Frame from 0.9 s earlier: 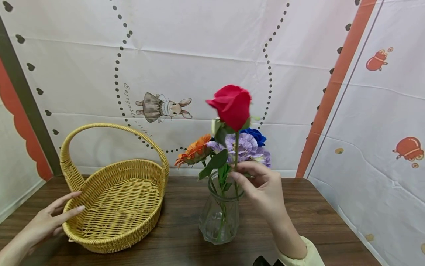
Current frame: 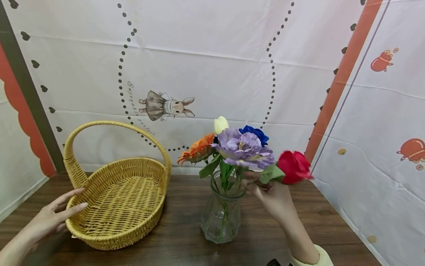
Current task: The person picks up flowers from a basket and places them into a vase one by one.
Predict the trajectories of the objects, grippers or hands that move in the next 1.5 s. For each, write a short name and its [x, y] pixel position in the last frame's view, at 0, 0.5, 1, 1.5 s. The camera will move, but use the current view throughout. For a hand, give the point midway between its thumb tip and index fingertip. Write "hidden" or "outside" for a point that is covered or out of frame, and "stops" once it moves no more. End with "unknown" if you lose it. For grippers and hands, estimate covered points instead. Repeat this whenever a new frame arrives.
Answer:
red rose: [284, 170] [271, 164] [265, 171] [250, 182]
right hand: [242, 179] [249, 175] [249, 181] [246, 188]

